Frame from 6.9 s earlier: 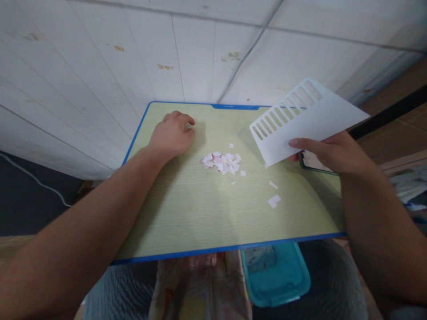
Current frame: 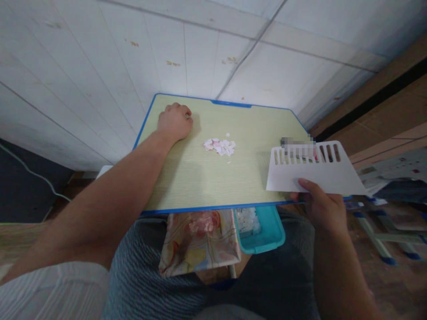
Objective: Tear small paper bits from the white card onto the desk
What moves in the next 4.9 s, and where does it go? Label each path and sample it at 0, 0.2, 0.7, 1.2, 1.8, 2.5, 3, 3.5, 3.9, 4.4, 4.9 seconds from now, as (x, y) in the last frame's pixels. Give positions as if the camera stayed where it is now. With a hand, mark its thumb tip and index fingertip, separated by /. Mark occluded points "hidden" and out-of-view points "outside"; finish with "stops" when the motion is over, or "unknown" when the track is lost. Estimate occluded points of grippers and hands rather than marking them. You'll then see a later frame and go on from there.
white slotted plastic card: (314, 170) (312, 156) (270, 135) (284, 136) (256, 116) (233, 121) (253, 111) (236, 119) (244, 117) (251, 116) (272, 94)
pile of small paper bits: (220, 147) (220, 147) (220, 147) (220, 147) (231, 147) (219, 160) (217, 154) (208, 150) (219, 151) stops
left hand: (190, 119)/(192, 115) (190, 119)/(191, 115) (192, 121)/(195, 115) (192, 120)/(195, 116) (189, 120)/(194, 118) (190, 120)/(194, 117) (189, 120)/(193, 118) (185, 119)/(191, 116) (178, 117)/(185, 117) (180, 118)/(188, 117) (181, 119)/(188, 118)
right hand: (295, 178)/(302, 180) (292, 162)/(296, 164) (247, 144)/(252, 153) (260, 144)/(261, 155) (246, 128)/(247, 129) (230, 132)/(232, 136) (242, 129)/(248, 133) (228, 136)/(232, 143) (241, 128)/(244, 135) (245, 128)/(250, 132) (251, 114)/(256, 122)

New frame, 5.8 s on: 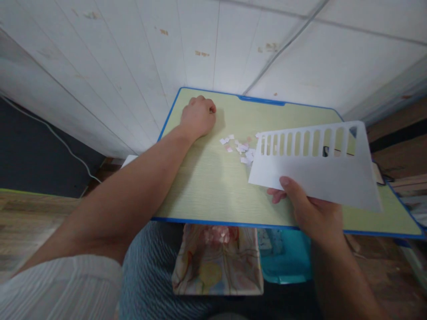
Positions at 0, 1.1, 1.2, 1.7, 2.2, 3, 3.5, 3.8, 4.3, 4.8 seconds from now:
white slotted plastic card: (315, 165) (315, 183) (315, 185) (306, 190) (336, 176) (314, 162) (302, 155) (301, 161) (335, 157) (324, 158)
left hand: (213, 115)/(217, 114) (216, 114)/(223, 112) (222, 114)/(225, 112) (216, 114)/(223, 114) (216, 113)/(223, 113) (221, 115)/(223, 112) (223, 114)/(223, 111) (216, 116)/(222, 110) (219, 113)/(220, 113) (219, 115)/(223, 111)
right hand: (281, 177)/(278, 203) (278, 192)/(280, 208) (277, 194)/(281, 209) (275, 208)/(282, 218) (310, 190)/(306, 184) unknown

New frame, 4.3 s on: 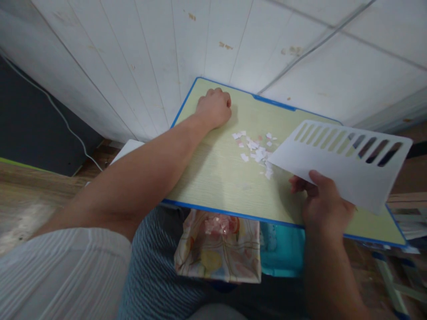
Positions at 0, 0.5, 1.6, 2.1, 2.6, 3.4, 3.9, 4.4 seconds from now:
white slotted plastic card: (344, 162) (332, 162) (302, 171) (301, 175) (299, 169) (292, 171) (319, 164) (348, 170)
right hand: (307, 172)/(312, 174) (298, 176)/(302, 177) (283, 189)/(293, 195) (288, 194)/(296, 203) (284, 187)/(288, 194) (274, 193)/(277, 206) (301, 181)/(306, 182) (317, 181)/(323, 185)

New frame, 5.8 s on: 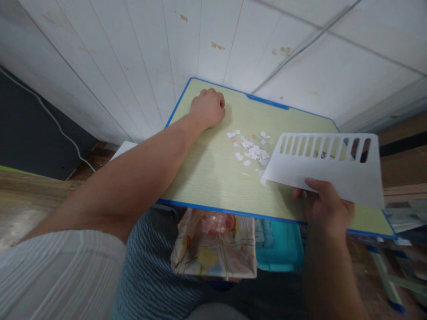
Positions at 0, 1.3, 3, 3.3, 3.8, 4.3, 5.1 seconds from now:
white slotted plastic card: (327, 167) (323, 166) (336, 165) (325, 162) (322, 168) (334, 171) (331, 179)
right hand: (305, 178)/(317, 177) (308, 182)/(322, 176) (325, 178)/(335, 177) (302, 175)/(316, 179) (314, 181)/(328, 181) (320, 182)/(332, 182) unknown

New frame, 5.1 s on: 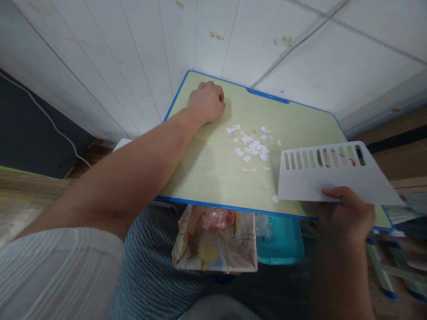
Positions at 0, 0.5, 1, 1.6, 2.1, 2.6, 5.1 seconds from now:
white slotted plastic card: (331, 173) (330, 177) (333, 173) (337, 168) (320, 179) (320, 174) (313, 179)

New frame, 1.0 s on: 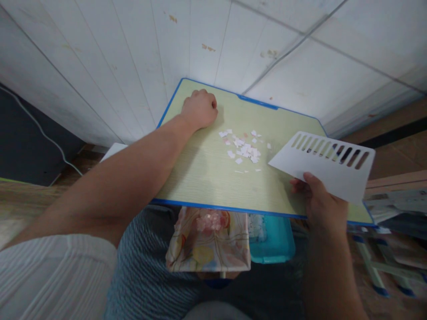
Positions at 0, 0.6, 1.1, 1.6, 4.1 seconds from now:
white slotted plastic card: (319, 174) (322, 170) (308, 180) (307, 176) (301, 180)
left hand: (225, 106)/(219, 109) (223, 110)/(220, 108) (219, 111)/(220, 107) (223, 111)/(220, 108) (216, 111)/(218, 107)

